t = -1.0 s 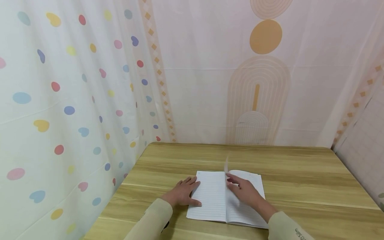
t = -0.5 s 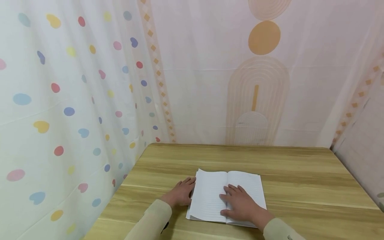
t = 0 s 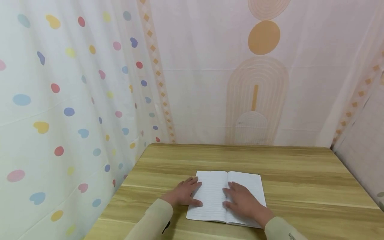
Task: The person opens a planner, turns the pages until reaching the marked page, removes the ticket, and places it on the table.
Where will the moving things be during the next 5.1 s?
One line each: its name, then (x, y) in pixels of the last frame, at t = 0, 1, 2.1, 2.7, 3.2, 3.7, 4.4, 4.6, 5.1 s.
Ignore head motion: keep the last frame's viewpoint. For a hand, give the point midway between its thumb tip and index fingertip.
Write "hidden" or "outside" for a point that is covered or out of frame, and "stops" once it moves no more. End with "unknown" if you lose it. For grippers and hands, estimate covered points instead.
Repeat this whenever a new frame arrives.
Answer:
right hand: (215, 194) (242, 182) (223, 169) (207, 205) (208, 206) (237, 183) (243, 182) (243, 183) (247, 179)

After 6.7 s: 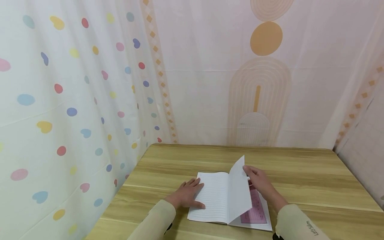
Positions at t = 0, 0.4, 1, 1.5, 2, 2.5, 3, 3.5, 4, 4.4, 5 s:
pink paper ticket: (254, 203) (254, 203) (254, 203) (254, 203) (250, 201) (254, 199) (267, 193) (293, 195) (295, 199) stops
right hand: (233, 167) (214, 183) (208, 205) (225, 187) (241, 185) (244, 185) (257, 176) (284, 177) (292, 179) (267, 178) (247, 192)

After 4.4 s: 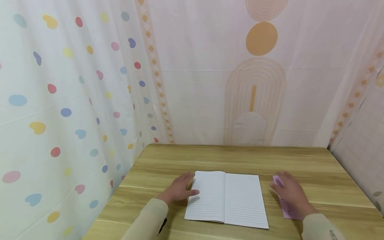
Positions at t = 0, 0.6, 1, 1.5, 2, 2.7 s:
left hand: (188, 182) (188, 176) (188, 179) (190, 180) (188, 177) (188, 168)
right hand: (263, 177) (243, 191) stops

